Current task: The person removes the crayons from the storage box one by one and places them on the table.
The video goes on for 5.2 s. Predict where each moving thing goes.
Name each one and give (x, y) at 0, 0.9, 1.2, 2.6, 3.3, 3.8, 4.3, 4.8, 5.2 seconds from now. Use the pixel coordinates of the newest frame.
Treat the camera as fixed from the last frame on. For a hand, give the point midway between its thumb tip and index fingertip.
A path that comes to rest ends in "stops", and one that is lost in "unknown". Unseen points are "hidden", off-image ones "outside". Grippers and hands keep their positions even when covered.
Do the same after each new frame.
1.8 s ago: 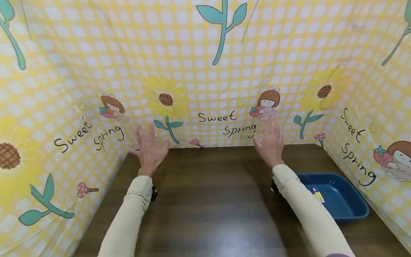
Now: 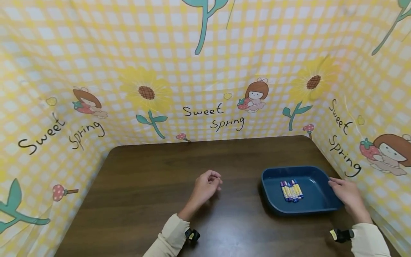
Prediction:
dark blue plastic storage box: (302, 190) (251, 186) (238, 185) (229, 185) stops
purple crayon: (284, 191) (238, 187) (225, 187) (218, 186) (219, 187) (219, 187) (221, 187) stops
white crayon: (286, 191) (240, 187) (227, 187) (221, 187) stops
left hand: (213, 177) (189, 178) (181, 176) (185, 170) (213, 176) (211, 187) (215, 186) (216, 182) (213, 185)
right hand: (322, 177) (271, 175) (257, 174) (250, 176) stops

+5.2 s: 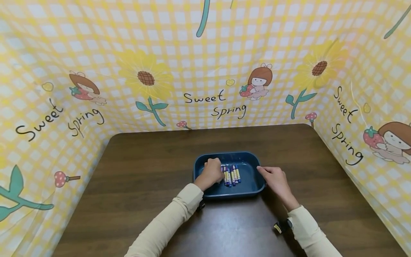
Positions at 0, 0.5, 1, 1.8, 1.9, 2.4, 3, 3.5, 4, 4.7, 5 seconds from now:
purple crayon: (222, 173) (220, 176) (211, 170) (169, 169) (165, 169) (152, 177) (143, 182) (142, 184) stops
left hand: (214, 174) (215, 175) (206, 169) (162, 168) (159, 168) (146, 173) (136, 181) (134, 182) (134, 178) (168, 158) (188, 155)

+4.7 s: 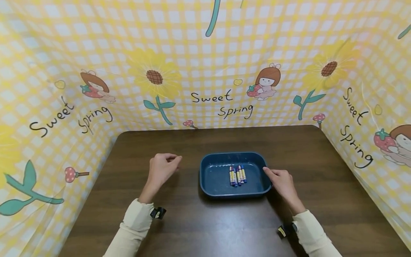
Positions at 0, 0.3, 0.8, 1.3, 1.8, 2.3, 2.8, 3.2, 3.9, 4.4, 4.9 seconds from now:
white crayon: (231, 176) (231, 176) (231, 176) (231, 176) (231, 176) (231, 176) (231, 176) (236, 177) (233, 174) (231, 173) (221, 167)
left hand: (175, 157) (195, 154) (219, 156) (225, 168) (223, 174) (226, 175) (228, 175) (228, 173) (225, 172) (225, 173) (215, 165)

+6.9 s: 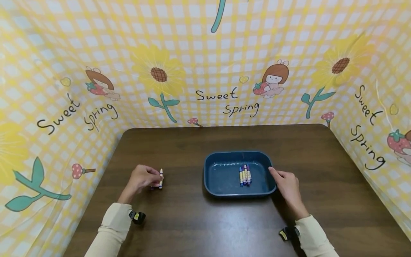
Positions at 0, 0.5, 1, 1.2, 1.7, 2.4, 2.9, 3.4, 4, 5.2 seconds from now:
left hand: (156, 177) (155, 180) (155, 177) (160, 171) (185, 163) (217, 157) (233, 157) (237, 167) (233, 172) (235, 170)

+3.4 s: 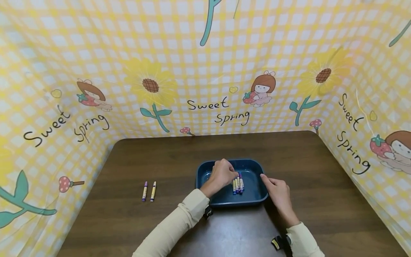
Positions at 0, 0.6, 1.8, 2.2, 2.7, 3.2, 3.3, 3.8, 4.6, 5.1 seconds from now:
blue crayon: (234, 186) (234, 186) (236, 182) (232, 184) (229, 185) (223, 180) (221, 179) (210, 175) (185, 175) (168, 180)
left hand: (230, 175) (225, 179) (227, 178) (224, 181) (226, 181) (219, 176) (217, 175) (206, 170) (180, 170) (164, 175)

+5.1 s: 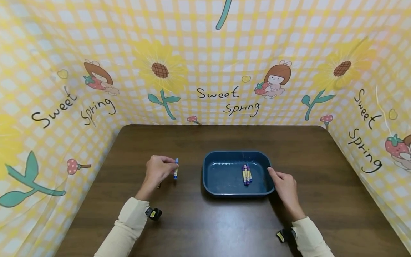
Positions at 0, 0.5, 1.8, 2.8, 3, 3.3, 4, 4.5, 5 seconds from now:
blue crayon: (176, 169) (167, 176) (168, 174) (166, 181) stops
left hand: (171, 164) (162, 171) (157, 173) (200, 152) (211, 153) (224, 156) (234, 171) (234, 173) (238, 174)

